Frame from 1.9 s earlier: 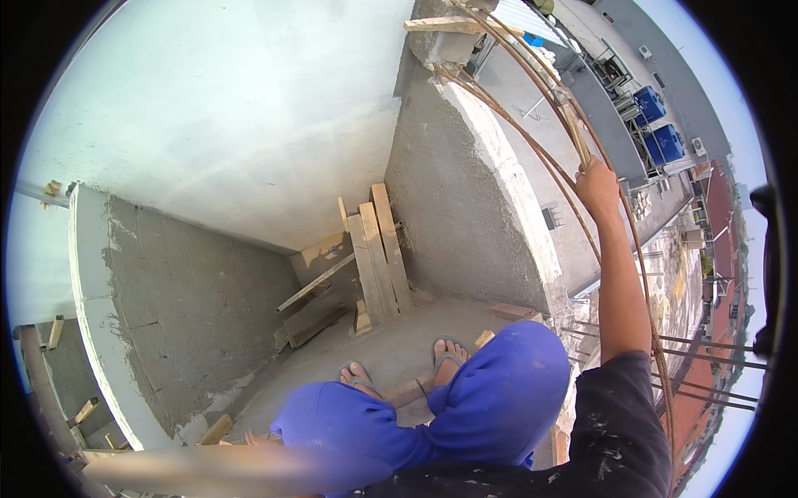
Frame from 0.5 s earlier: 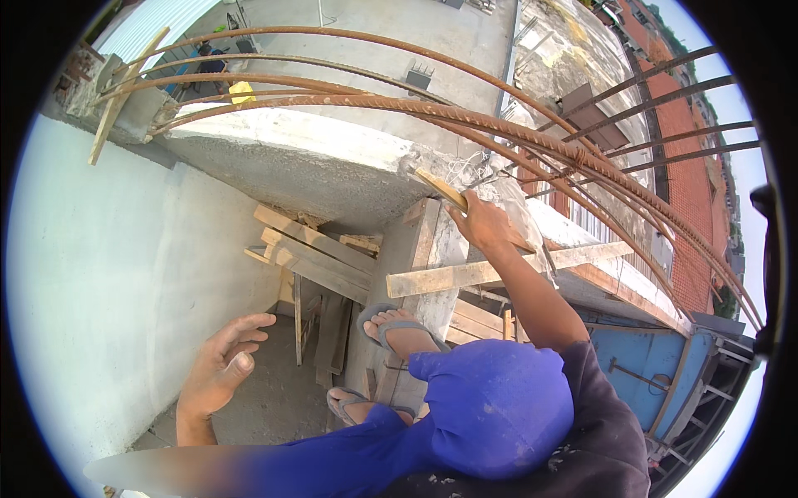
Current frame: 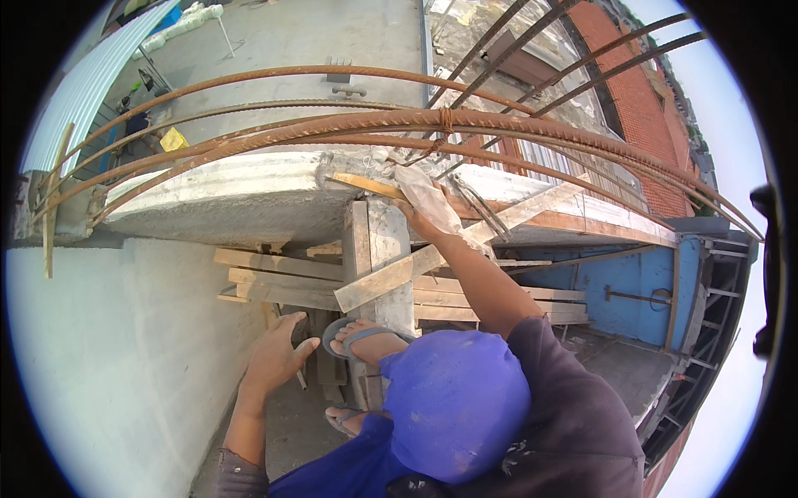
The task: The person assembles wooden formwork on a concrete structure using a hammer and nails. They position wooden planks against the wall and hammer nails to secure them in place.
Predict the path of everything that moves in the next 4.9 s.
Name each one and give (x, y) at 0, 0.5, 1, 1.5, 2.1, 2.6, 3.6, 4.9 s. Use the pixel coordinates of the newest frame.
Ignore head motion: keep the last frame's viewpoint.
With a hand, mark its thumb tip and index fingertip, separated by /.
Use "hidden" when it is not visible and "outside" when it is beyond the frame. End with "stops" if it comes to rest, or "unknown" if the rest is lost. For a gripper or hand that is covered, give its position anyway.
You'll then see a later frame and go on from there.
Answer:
long wooden plank with nails: (464, 240) (458, 244) (463, 244) (454, 248) (442, 256) (431, 256) (389, 285) (186, 470)
left hand: (316, 344)/(300, 315) (368, 306)/(359, 274) (360, 311)/(356, 281) (337, 306)/(336, 274) (316, 297)/(306, 269) (315, 295)/(303, 277) (247, 293)/(240, 282) unknown
right hand: (406, 203)/(406, 187) (488, 197)/(486, 183) (488, 214)/(489, 187) (499, 243)/(489, 219) (487, 262)/(477, 231) (492, 258)/(485, 223) (484, 292)/(474, 267) (345, 254)/(345, 251)

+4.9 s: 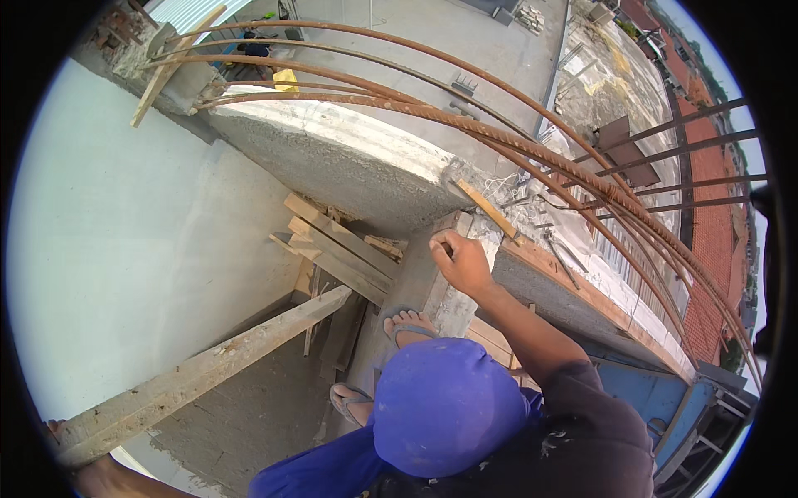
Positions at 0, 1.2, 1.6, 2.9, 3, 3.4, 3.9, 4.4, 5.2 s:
long wooden plank with nails: (206, 370) (128, 359) (124, 408) (121, 392) (129, 366) (166, 340) (60, 383) (55, 381) (65, 379)
metal pincers: (564, 254) (390, 276) (115, 400) hidden hidden hidden hidden hidden hidden
right hand: (441, 252)/(442, 249) (427, 295)/(423, 283) (170, 306)/(129, 315) unknown

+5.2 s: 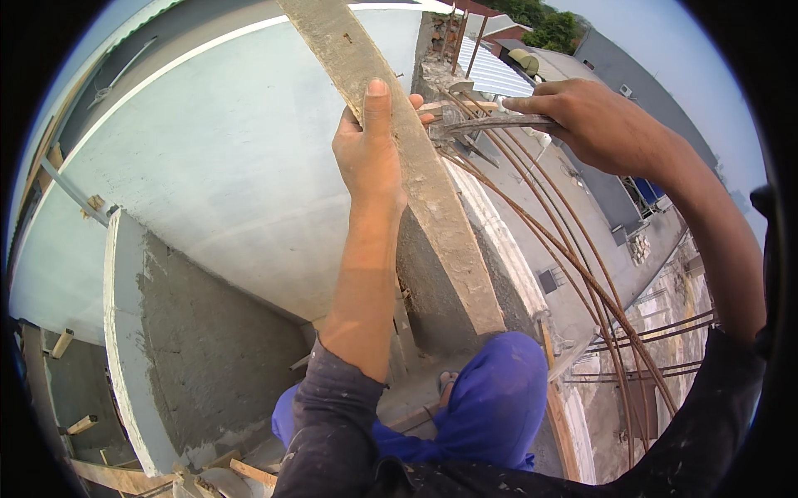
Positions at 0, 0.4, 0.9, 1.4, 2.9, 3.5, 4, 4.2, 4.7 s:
claw hammer with wooden handle: (546, 339) (546, 339) (546, 339) (546, 339) (546, 339) (546, 339) (548, 332) (546, 332) (518, 281)
long wooden plank with nails: (418, 168) (397, 149) (392, 151) (408, 156) (336, 205) (350, 226) (356, 236) (360, 217) (353, 183)
metal pincers: (493, 123) (541, 177) (624, 158) (488, 138) (595, 225) (512, 378) (510, 383) (510, 383) hidden
left hand: (377, 80)/(391, 93) (363, 88)/(382, 94) (352, 91)/(384, 99) (370, 76)/(388, 93) (246, 99)/(264, 103) unknown
right hand: (544, 115)/(520, 101) (550, 207)/(532, 203) (610, 179)/(577, 145) (548, 135)/(498, 119) (586, 248)/(574, 241) (497, 385)/(513, 390) (539, 353)/(553, 345) (540, 352)/(549, 348) (512, 304)/(510, 307)

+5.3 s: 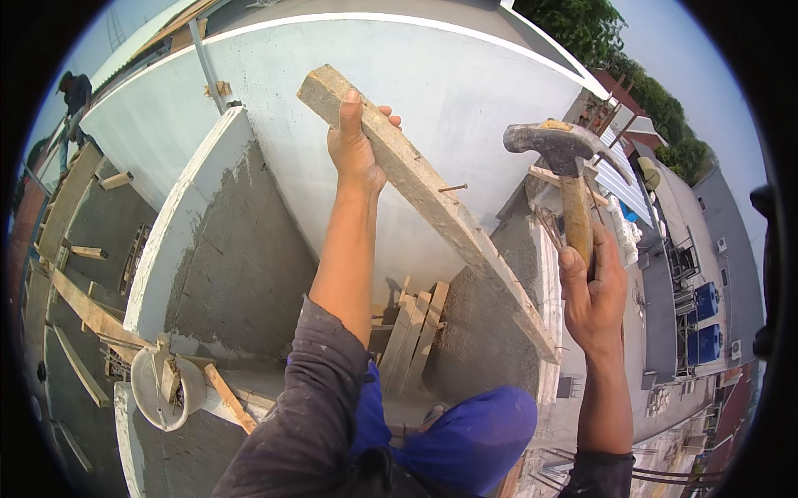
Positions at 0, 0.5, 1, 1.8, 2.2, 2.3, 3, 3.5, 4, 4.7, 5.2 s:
claw hammer with wooden handle: (575, 205) (716, 199) (562, 264) (686, 282) (681, 310) (482, 278) (678, 314) (682, 303) (647, 285) (464, 249) (495, 287)
long wooden plank with nails: (436, 205) (437, 207) (445, 226) (434, 226) (429, 227) (429, 224) (434, 226) (429, 223) (424, 219) (430, 230) (438, 243)
left hand: (353, 95)/(365, 105) (366, 103)/(373, 110) (357, 124)/(368, 126) (358, 130)/(370, 136) (352, 133)/(363, 136) (354, 135)/(364, 138) (348, 135)/(352, 141) (315, 145)/(337, 139) (304, 153)/(334, 139) (308, 155)/(329, 140) (305, 154)/(324, 142)
right hand: (580, 258)/(586, 228) (676, 248)/(666, 229) (567, 304)/(576, 289) (633, 238)/(618, 255) (593, 277)/(588, 273) (502, 286)/(515, 294) (643, 296)/(631, 277) (662, 307)/(643, 278) (597, 282)/(596, 256) (463, 288)/(482, 277) (492, 307)/(502, 310)

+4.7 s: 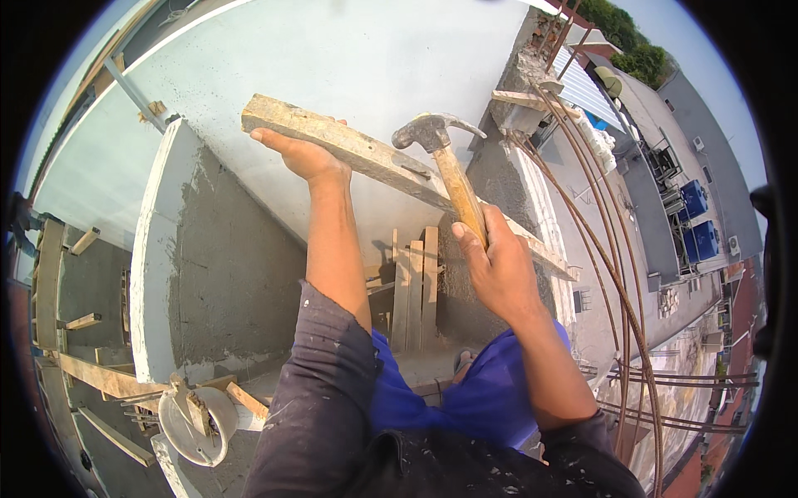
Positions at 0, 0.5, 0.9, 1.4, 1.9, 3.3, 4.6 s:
claw hammer with wooden handle: (458, 187) (497, 220) (507, 226) (505, 235) (646, 251) (526, 287) (561, 295)
long wooden plank with nails: (411, 177) (422, 188) (423, 187) (416, 189) (416, 203) (436, 231) (447, 261)
left hand: (259, 136)/(277, 116) (256, 137)/(272, 119) (258, 139)/(274, 131) (256, 141)/(264, 124) (250, 160)/(260, 138) (246, 176)/(273, 156) (255, 225)/(289, 218)
right hand: (466, 228)/(482, 212) (500, 241)/(510, 242) (510, 257)/(521, 252) (513, 262)/(521, 258) (608, 262)/(602, 256) (520, 306)/(526, 312) (553, 309)/(558, 314)

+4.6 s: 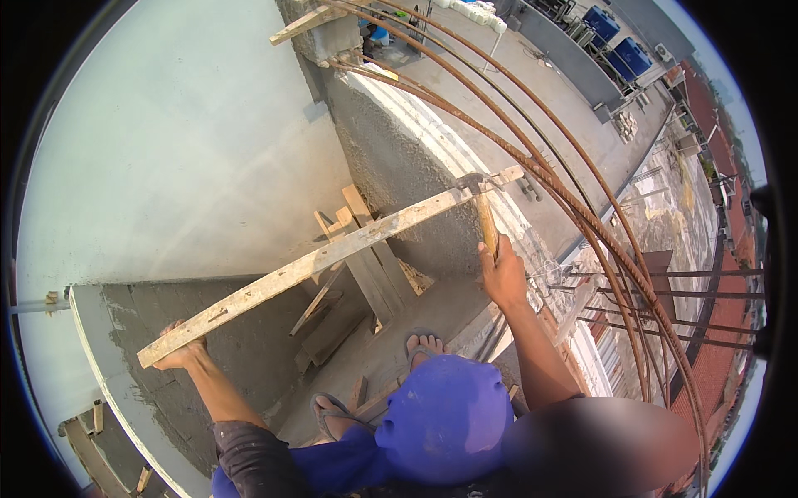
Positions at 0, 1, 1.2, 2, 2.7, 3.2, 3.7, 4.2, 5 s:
claw hammer with wooden handle: (486, 220) (483, 217) (471, 227) (405, 254) (414, 194) (273, 260) (241, 307) (209, 319) (203, 290)
long wooden plank with nails: (337, 251) (340, 255) (340, 254) (278, 304) (310, 391) (294, 325) (249, 360) (254, 361) (260, 382)
left hand: (150, 360)/(164, 335) (161, 366)/(175, 339) (164, 368)/(178, 337) (130, 407)/(139, 386) (257, 490)/(267, 479) (266, 426)/(273, 421) (270, 386)/(280, 382) (281, 402)/(292, 403) (270, 402)/(291, 403)
right hand: (482, 246)/(494, 245) (479, 239)/(492, 237) (463, 245)/(475, 245) (396, 228)/(392, 230) (393, 177)/(393, 184) (256, 273)/(268, 268) (246, 331)/(256, 317) (213, 320)/(222, 305) (216, 339)/(224, 332)

